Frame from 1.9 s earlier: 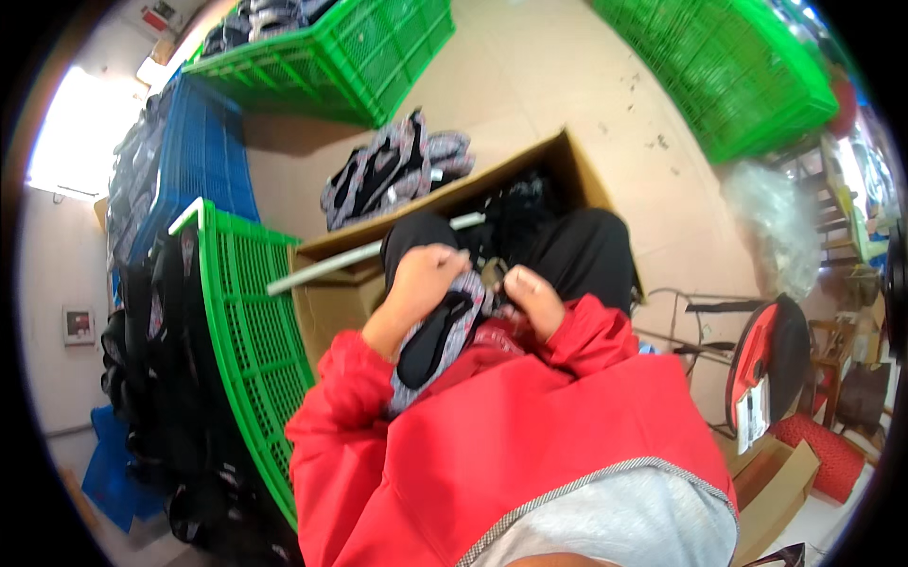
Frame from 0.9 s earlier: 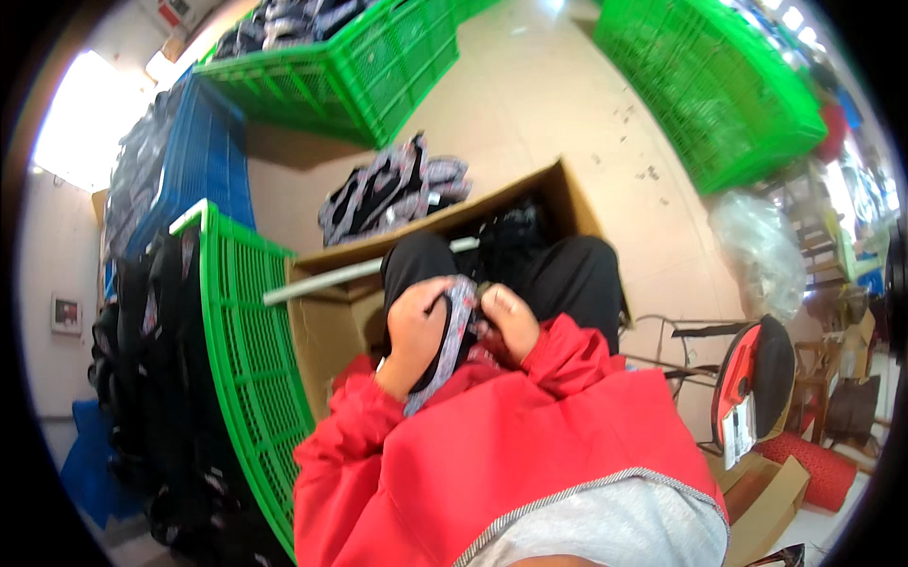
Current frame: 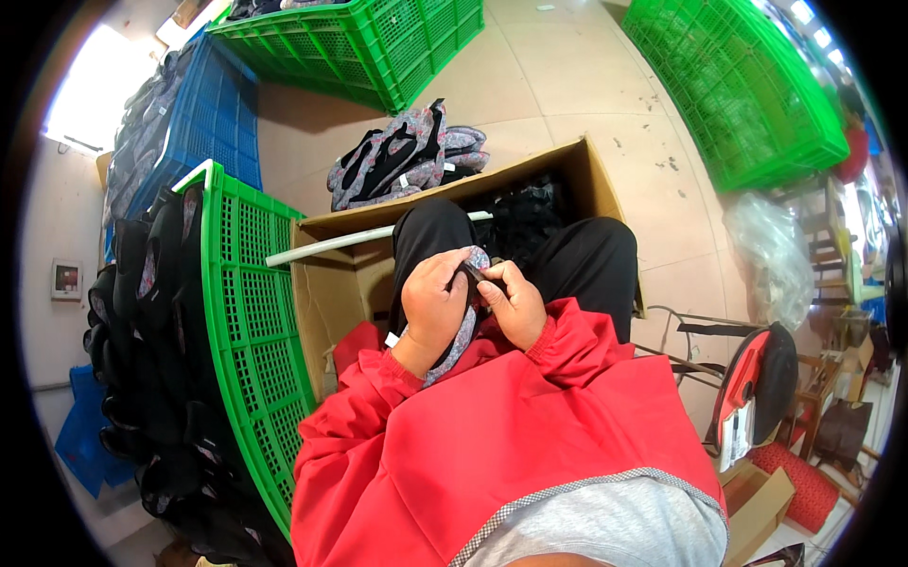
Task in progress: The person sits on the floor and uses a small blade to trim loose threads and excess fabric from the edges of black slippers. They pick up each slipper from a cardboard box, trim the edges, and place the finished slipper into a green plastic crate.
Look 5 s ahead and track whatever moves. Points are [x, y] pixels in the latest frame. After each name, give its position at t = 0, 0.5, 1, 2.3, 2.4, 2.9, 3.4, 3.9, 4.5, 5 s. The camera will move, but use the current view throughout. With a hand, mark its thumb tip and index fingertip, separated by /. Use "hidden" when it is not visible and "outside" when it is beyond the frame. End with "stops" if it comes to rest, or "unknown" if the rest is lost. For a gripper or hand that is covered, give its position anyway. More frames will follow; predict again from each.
black slipper with floral lining: [460, 319] [465, 316] [469, 311] [466, 310] [468, 310] [468, 311] [470, 309] [468, 314] [435, 330] [467, 307]
small thread snips: [475, 274] [489, 282] [498, 271] [497, 267] [503, 261] [512, 257] [515, 257] [515, 258] [484, 273] [499, 215]
left hand: [456, 272]/[466, 253] [464, 274]/[471, 256] [464, 278]/[469, 257] [474, 280]/[455, 231] [473, 280]/[452, 229] [472, 282]/[448, 231] [471, 283]/[448, 231] [470, 283]/[448, 231] [456, 264]/[462, 243] [472, 237]/[472, 218]
right hand: [482, 286]/[486, 278] [493, 274]/[489, 279] [495, 271]/[494, 262] [475, 275]/[477, 278] [480, 270]/[480, 274] [494, 257]/[488, 274] [500, 255]/[490, 276] [499, 255]/[492, 277] [461, 294]/[469, 250] [484, 241]/[498, 204]

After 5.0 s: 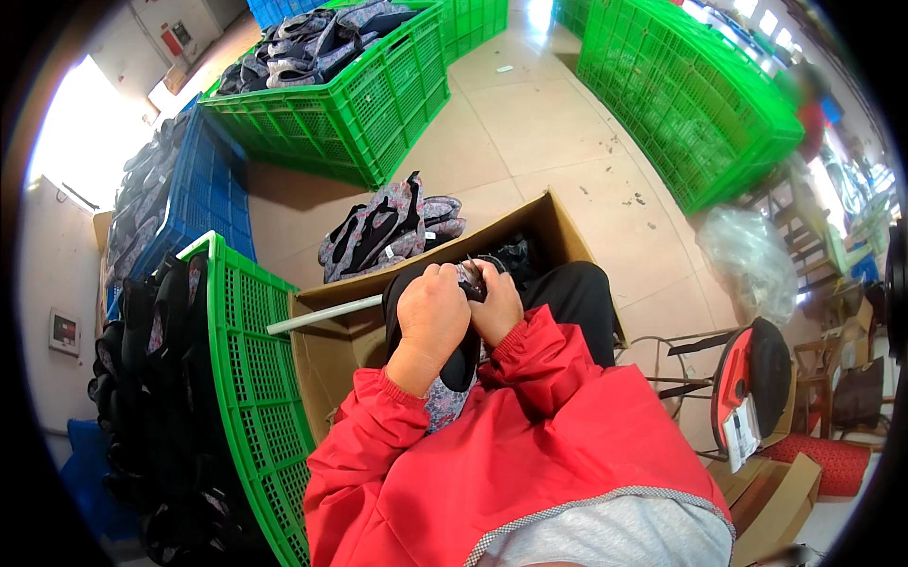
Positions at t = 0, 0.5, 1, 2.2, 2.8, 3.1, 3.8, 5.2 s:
black slipper with floral lining: [455, 357] [457, 353] [449, 366] [427, 382] [383, 321] [411, 296] [405, 323] [303, 320]
small thread snips: [475, 272] [474, 273] [456, 303] [453, 325] [490, 306] [505, 292] [489, 312] [492, 315]
left hand: [452, 293]/[451, 277] [437, 301]/[435, 265] [416, 341]/[425, 316] [371, 352]/[423, 348] [325, 335]/[342, 320] [353, 330]/[353, 319] [413, 331]/[414, 320] [284, 337]/[289, 320]
right hand: [464, 297]/[473, 262] [476, 293]/[464, 267] [468, 326]/[445, 313] [441, 346]/[426, 339] [472, 316]/[467, 315] [481, 303]/[484, 301] [462, 325]/[466, 318] [472, 320]/[476, 328]

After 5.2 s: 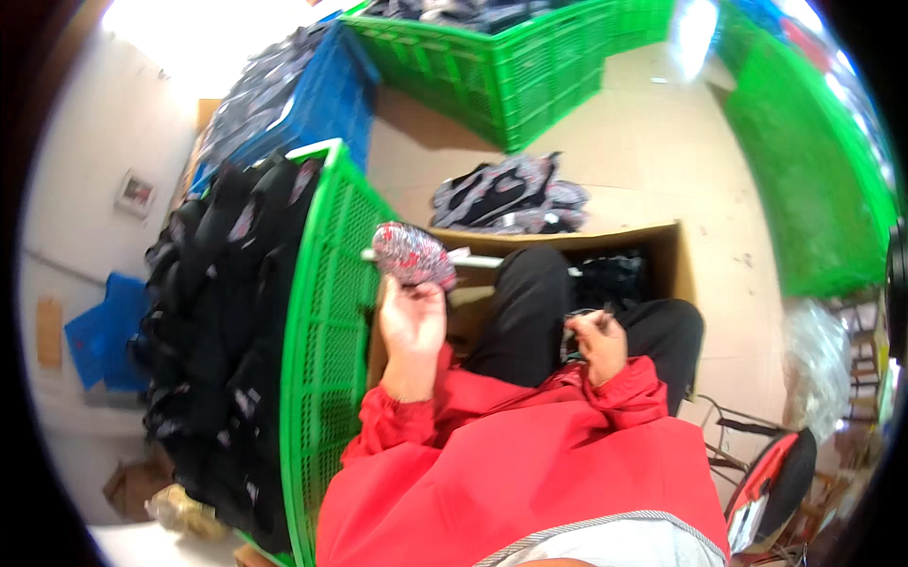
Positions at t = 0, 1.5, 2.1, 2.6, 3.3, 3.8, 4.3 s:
black slipper with floral lining: [414, 261] [551, 311] [539, 301] [531, 299] [528, 295] [516, 301] [538, 323]
small thread snips: [599, 322] [561, 332] [543, 294] [539, 261] [546, 279] [542, 295] [574, 292]
left hand: [388, 272]/[399, 256] [526, 310]/[526, 320] [517, 303]/[508, 310] [514, 302]/[513, 305] [522, 323]/[509, 323] [485, 310]/[488, 304] [514, 330]/[520, 308]
right hand: [578, 320]/[579, 328] [547, 348]/[549, 323] [531, 309]/[542, 305] [518, 286]/[526, 282] [525, 280]/[532, 279] [524, 298]/[526, 280] [553, 300]/[565, 291]

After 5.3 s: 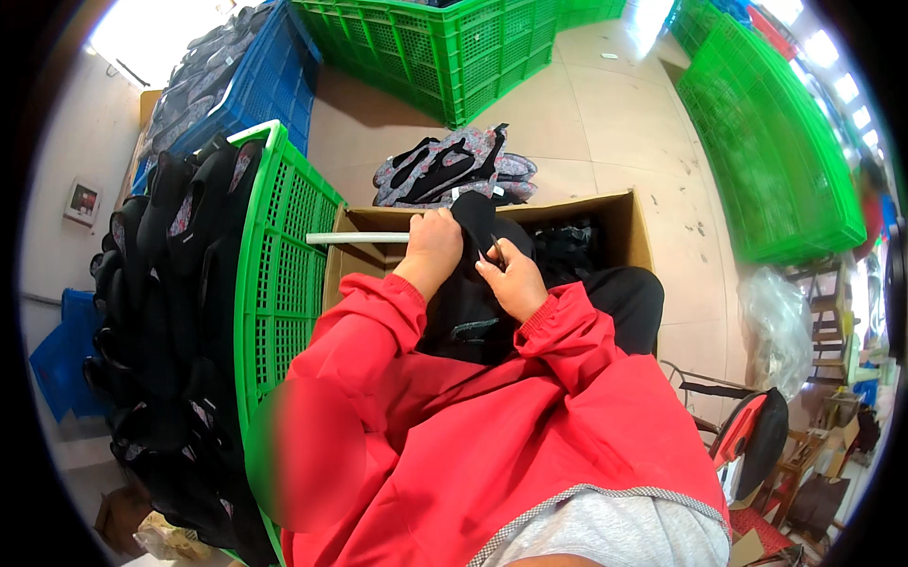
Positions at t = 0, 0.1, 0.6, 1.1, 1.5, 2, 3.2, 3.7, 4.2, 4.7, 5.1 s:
black slipper with floral lining: [475, 248] [475, 246] [477, 268] [465, 312] [471, 306] [455, 357] [189, 471] [182, 432] hidden hidden hidden
small thread snips: [498, 255] [499, 256] [507, 269] [507, 288] [517, 292] hidden [514, 262] [552, 257] [563, 274] [551, 287] [546, 289]
left hand: [448, 233]/[444, 230] [450, 230]/[444, 228] [444, 259]/[449, 249] [377, 259]/[410, 225] [435, 274]/[402, 232] [462, 329]/[412, 313] [195, 465]/[193, 467] [206, 473]/[196, 474] [199, 300]/[164, 295] [438, 172]/[420, 149] [446, 159]/[428, 151]
right hand: [479, 264]/[491, 264] [480, 264]/[490, 264] [483, 275]/[491, 278] [490, 308]/[495, 304] [521, 317]/[500, 299] [536, 264]/[518, 270] [508, 252]/[494, 247] [527, 264]/[519, 257] [549, 276]/[543, 273] [534, 294]/[530, 287] [529, 294]/[527, 289]

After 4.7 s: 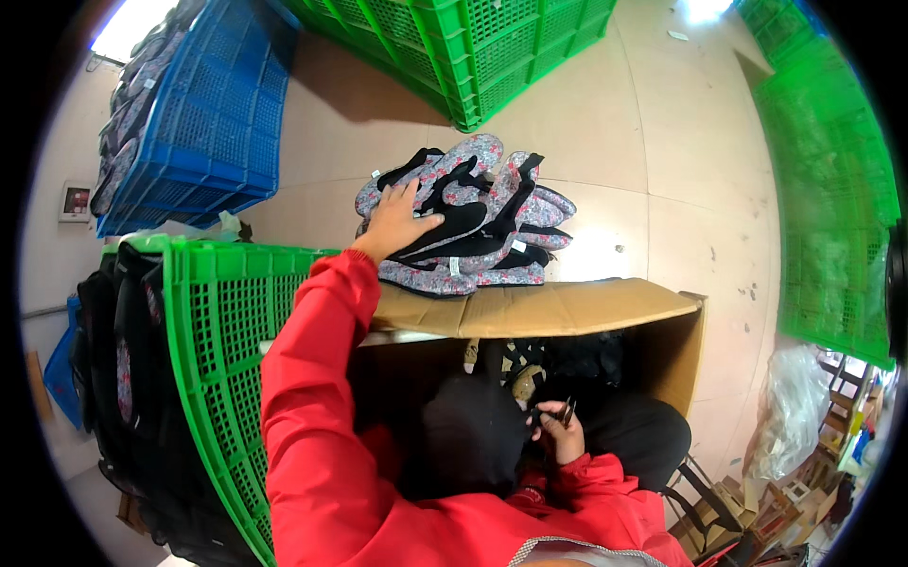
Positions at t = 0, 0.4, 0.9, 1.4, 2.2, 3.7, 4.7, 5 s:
small thread snips: [566, 412] [559, 412] [557, 411] [553, 415] [541, 413] [524, 504] [528, 500] [540, 495]
black slipper with floral lining: [506, 210] [506, 210] [506, 210] [506, 210] [554, 218] [437, 537] [438, 546] [444, 535]
left hand: [437, 221]/[413, 178] [455, 176]/[432, 158] [456, 206]/[448, 194] [463, 192]/[453, 167] [528, 232]/[539, 194] [472, 521]/[496, 501] [499, 515]/[482, 508] [487, 486]/[489, 486]
right hand: [543, 418]/[541, 406] [538, 416]/[537, 404] [536, 415]/[536, 404] [534, 417]/[531, 408] [521, 417]/[520, 404] [519, 508]/[501, 504] [522, 500]/[519, 500] [521, 501]/[521, 497]

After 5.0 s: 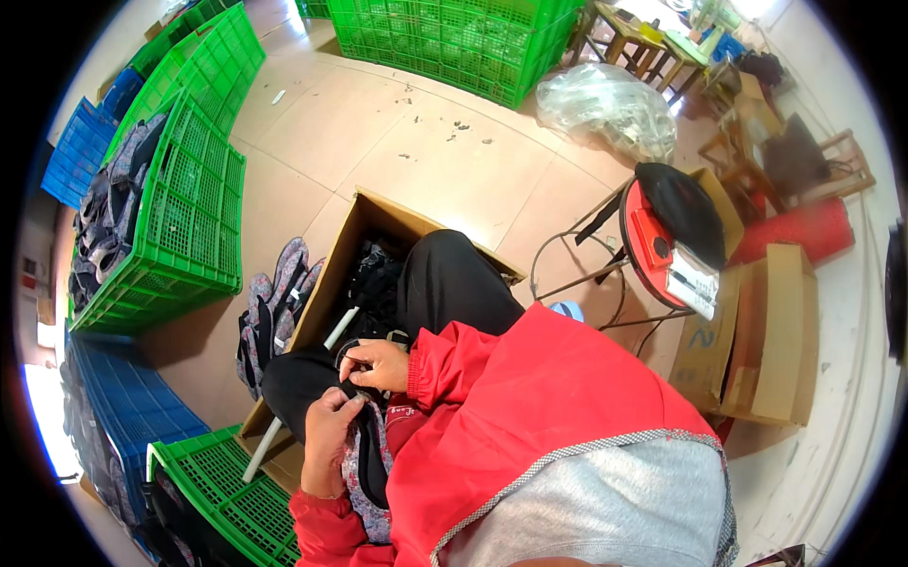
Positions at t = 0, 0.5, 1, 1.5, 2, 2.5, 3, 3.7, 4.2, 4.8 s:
small thread snips: [357, 366] [355, 365] [357, 358] [385, 334] [378, 390] [366, 393] [367, 390] [368, 387] [375, 379] [379, 370]
left hand: [356, 403]/[357, 402] [358, 402]/[351, 414] [358, 400]/[354, 402] [353, 390]/[351, 405] [352, 386]/[353, 395] [358, 384]/[356, 393] [358, 382]/[358, 392] [349, 373]/[353, 378] [338, 408]/[338, 405] [358, 401]/[359, 398]
right hand: [354, 381]/[346, 377] [354, 381]/[348, 379] [353, 374]/[348, 370] [377, 347]/[372, 355] [380, 384]/[390, 390] [367, 389]/[378, 397] [369, 388]/[380, 397] [367, 383]/[377, 393] [379, 371]/[377, 386] [370, 388]/[371, 389]

